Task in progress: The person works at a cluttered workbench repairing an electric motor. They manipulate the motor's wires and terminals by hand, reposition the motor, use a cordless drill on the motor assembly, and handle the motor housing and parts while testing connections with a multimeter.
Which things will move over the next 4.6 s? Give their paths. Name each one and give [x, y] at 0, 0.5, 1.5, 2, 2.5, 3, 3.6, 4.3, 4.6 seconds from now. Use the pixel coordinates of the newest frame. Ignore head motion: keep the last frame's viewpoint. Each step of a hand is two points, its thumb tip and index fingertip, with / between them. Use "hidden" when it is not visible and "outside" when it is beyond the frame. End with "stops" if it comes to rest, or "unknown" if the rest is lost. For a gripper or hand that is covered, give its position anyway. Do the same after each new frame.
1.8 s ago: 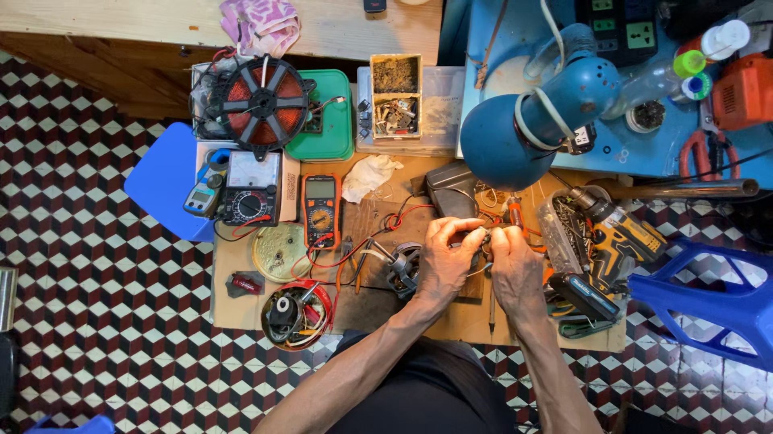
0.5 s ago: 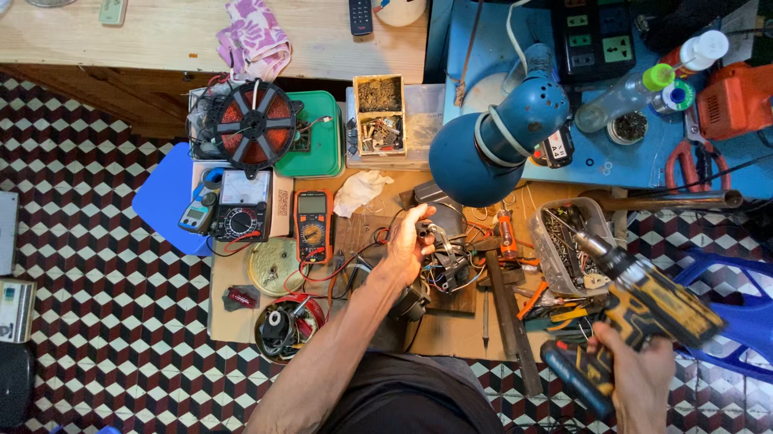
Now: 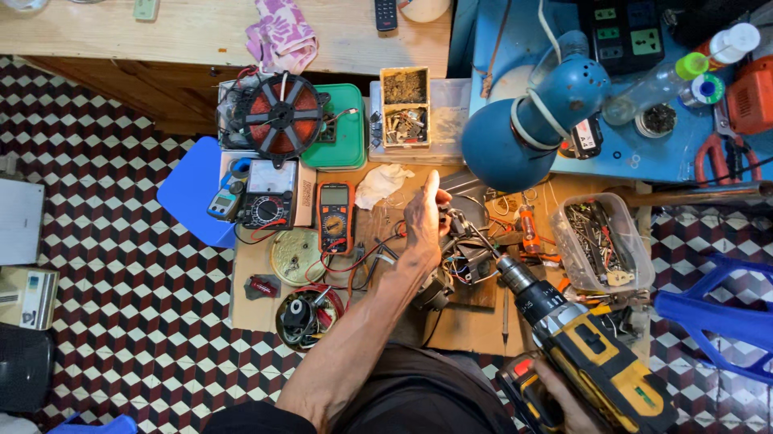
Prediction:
yellow and black cordless drill: [586, 356] [578, 342] [571, 328] [556, 334] [547, 342] [548, 349] [541, 353] [530, 350] [536, 352]
left hand: [430, 174]/[444, 198] [424, 169]/[440, 197] [421, 169]/[438, 197] [416, 163]/[436, 196] [420, 162]/[437, 196] [425, 166]/[440, 201] [432, 169]/[445, 200] [429, 170]/[442, 201] [426, 167]/[438, 190]
right hand: [559, 358]/[569, 333] [543, 356]/[548, 337] [531, 345]/[548, 317] [526, 350]/[541, 320] [519, 353]/[531, 326] [515, 359]/[525, 334] [510, 364]/[518, 341] [512, 356]/[519, 336] [540, 360]/[546, 340]

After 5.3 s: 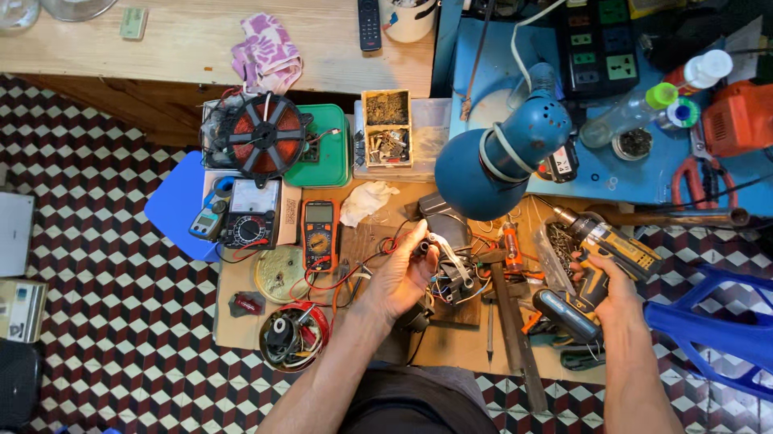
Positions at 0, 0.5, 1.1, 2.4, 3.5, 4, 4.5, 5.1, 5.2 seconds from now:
metal link arm with black plastic pivot: [440, 247] [442, 262] [437, 308] [453, 371] [475, 365] [457, 360] [426, 360] stops
left hand: [419, 225]/[423, 232] [424, 237]/[426, 245] [414, 283]/[421, 286] [381, 354]/[388, 349] [414, 358]/[414, 350] [406, 351]/[408, 343] [405, 373]/[418, 337] [403, 363]/[411, 333] [402, 361]/[410, 331]
right hand: [593, 255]/[587, 248] [469, 292]/[461, 279] [469, 344]/[466, 330] [461, 374]/[460, 361] [485, 368]/[474, 360] [466, 363]/[450, 360] [435, 366]/[431, 349] [440, 367]/[445, 339] [434, 369]/[443, 339]

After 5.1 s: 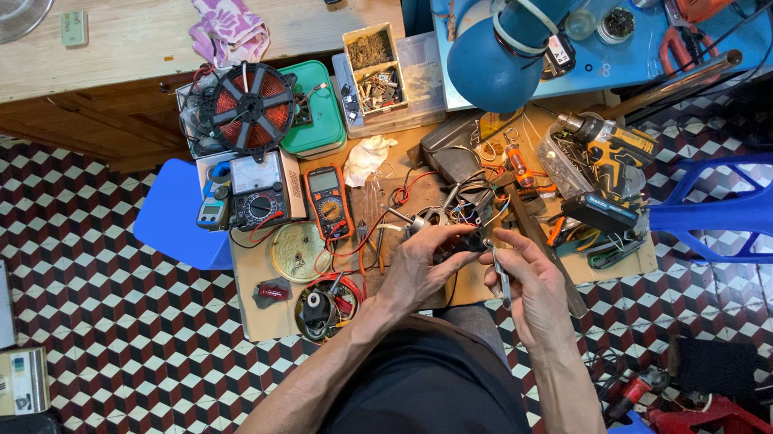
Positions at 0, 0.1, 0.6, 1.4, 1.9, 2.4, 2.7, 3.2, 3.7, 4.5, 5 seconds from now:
metal link arm with black plastic pivot: [489, 251] [488, 251] [393, 230] [405, 257] [412, 271] [420, 270] [414, 269] [403, 267] [391, 253] [437, 229] [434, 228]
dark gray fan base housing with dial: [454, 148] [454, 148] [454, 148] [454, 148] [454, 148] [454, 148] [454, 148] [454, 148] [463, 143] [463, 153] [505, 154]
left hand: [470, 256]/[470, 227] [467, 257]/[468, 227] [403, 224]/[391, 206] [408, 245]/[402, 235] [416, 263]/[407, 255] [423, 258]/[416, 250] [417, 258]/[410, 251] [405, 253]/[398, 248] [396, 242]/[390, 235] [449, 226]/[441, 213] [446, 223]/[439, 213]
right hand: [504, 254]/[498, 233] [501, 255]/[497, 232] [488, 254]/[485, 235] [492, 168]/[497, 178] [493, 157]/[489, 167] [495, 190]/[492, 203] [489, 203]/[485, 208] [477, 148]/[490, 141] [458, 162]/[470, 147] [459, 175]/[482, 146] [483, 183]/[511, 160]

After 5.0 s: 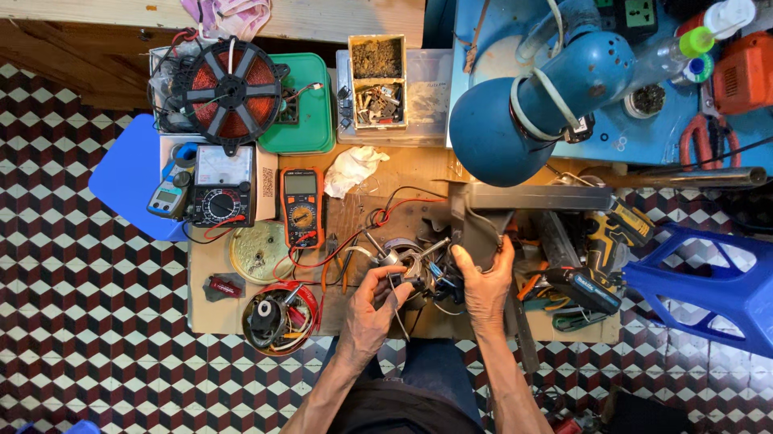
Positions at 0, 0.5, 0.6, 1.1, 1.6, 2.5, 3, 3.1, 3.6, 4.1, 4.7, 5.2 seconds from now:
metal link arm with black plastic pivot: [394, 289] [395, 288] [393, 289] [394, 293] [431, 325] [440, 299] [437, 293] [433, 298] [433, 303] [440, 286] [444, 268] [445, 267]
dark gray fan base housing with dial: [490, 215] [508, 225] [506, 226] [495, 216] [485, 219] [480, 214] [485, 208] [484, 207] [482, 202] [468, 196] stops
left hand: [406, 289]/[403, 272] [405, 290]/[403, 274] [405, 290]/[402, 274] [405, 291]/[404, 276] [438, 324]/[437, 306] [445, 303]/[437, 284] [440, 300]/[432, 276] [427, 313]/[429, 289] [442, 312]/[422, 287] [453, 293]/[434, 273] [454, 275]/[440, 253] [454, 275]/[441, 253]
right hand: [457, 249]/[493, 229] [480, 259]/[496, 238] [479, 260]/[495, 237] [470, 244]/[486, 227] [465, 244]/[471, 235] [471, 227]/[475, 231] [473, 218]/[478, 223] [473, 216]/[478, 221] [472, 210]/[475, 208] [478, 193]/[472, 199] [477, 189]/[468, 198] [477, 185]/[469, 194]

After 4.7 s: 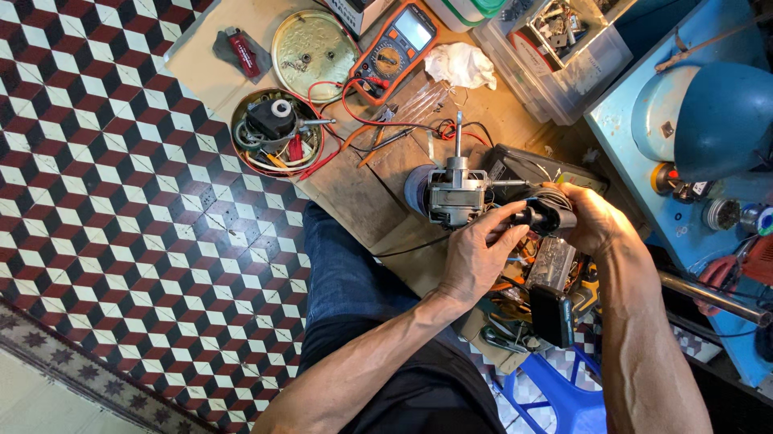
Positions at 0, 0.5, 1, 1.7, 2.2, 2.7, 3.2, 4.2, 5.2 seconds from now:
metal link arm with black plastic pivot: [517, 219] [523, 218] [528, 219] [532, 221] [541, 221] [547, 222] [534, 222] [524, 222] [516, 216]
left hand: [524, 231]/[524, 204] [529, 230]/[528, 204] [530, 231]/[532, 206] [532, 232]/[536, 207] [542, 233]/[541, 216] [545, 229]/[542, 211] [536, 231]/[534, 214] [524, 222]/[524, 215] [520, 214]/[519, 204]
right hand: [555, 185]/[539, 187] [556, 183]/[540, 185] [555, 185]/[538, 186] [550, 188]/[534, 187] [545, 186]/[532, 186] [547, 184]/[531, 187] [589, 217]/[555, 223] [496, 263]/[480, 254] [503, 245]/[485, 231]

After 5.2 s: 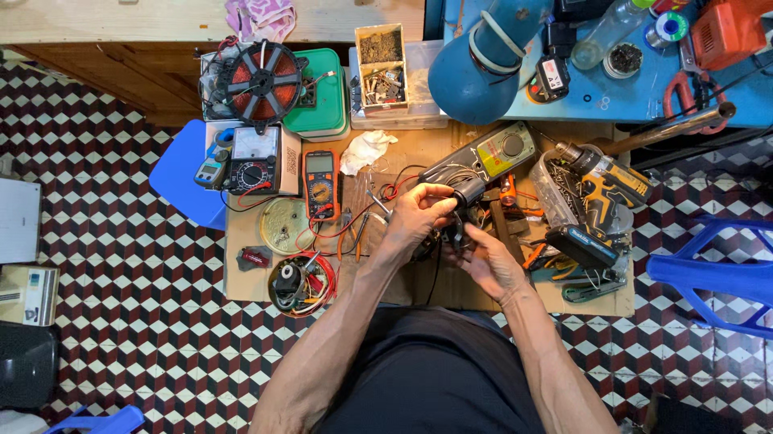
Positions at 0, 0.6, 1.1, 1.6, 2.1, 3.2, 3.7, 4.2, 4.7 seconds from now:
silver electric motor: [417, 245] [417, 245] [417, 245] [417, 245] [404, 227] [399, 229] [406, 227] [382, 224] [387, 217]
left hand: [452, 201]/[451, 193] [451, 201]/[451, 192] [453, 198]/[450, 188] [443, 230]/[435, 211] [417, 234]/[384, 223] [420, 226]/[394, 212] [427, 259]/[398, 198] [408, 251]/[384, 199] [381, 207]/[392, 200]
right hand: [471, 227]/[454, 228] [480, 238]/[504, 210] [462, 203]/[485, 176] [465, 198]/[478, 178] [465, 194]/[481, 172] [461, 191]/[484, 165] [465, 186]/[482, 162] stops

